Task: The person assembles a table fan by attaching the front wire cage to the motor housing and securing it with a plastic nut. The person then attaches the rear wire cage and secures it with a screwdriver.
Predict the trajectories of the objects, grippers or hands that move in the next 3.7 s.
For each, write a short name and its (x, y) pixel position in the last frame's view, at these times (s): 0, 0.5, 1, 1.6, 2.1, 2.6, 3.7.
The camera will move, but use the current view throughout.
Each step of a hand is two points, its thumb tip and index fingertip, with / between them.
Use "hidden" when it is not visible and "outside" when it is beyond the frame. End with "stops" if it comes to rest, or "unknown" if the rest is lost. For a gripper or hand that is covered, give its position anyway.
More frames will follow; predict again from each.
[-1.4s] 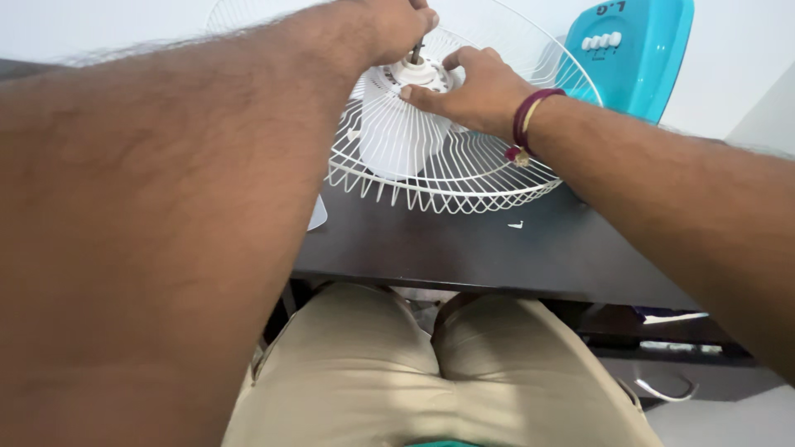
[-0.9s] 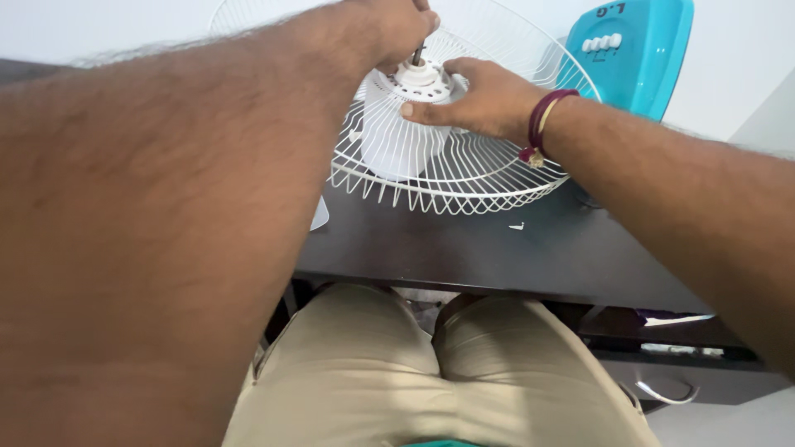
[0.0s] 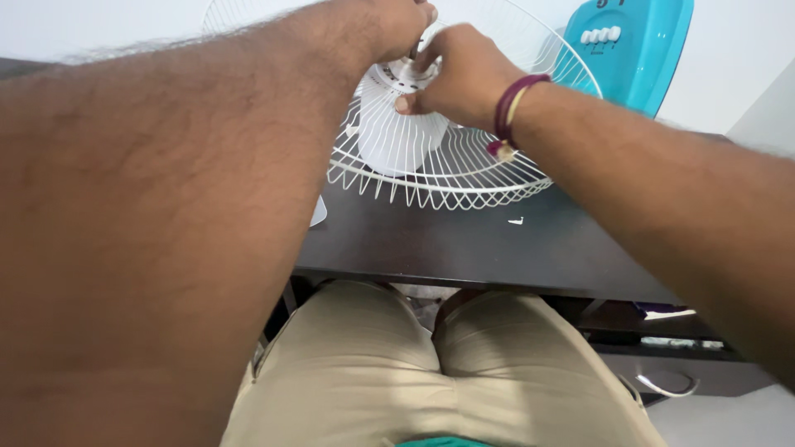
right hand: (402, 112)/(427, 77) (401, 116)/(436, 94) (403, 117)/(439, 93) (403, 115)/(436, 100) (403, 111)/(441, 87) (403, 120)/(422, 34) (401, 119)/(428, 33)

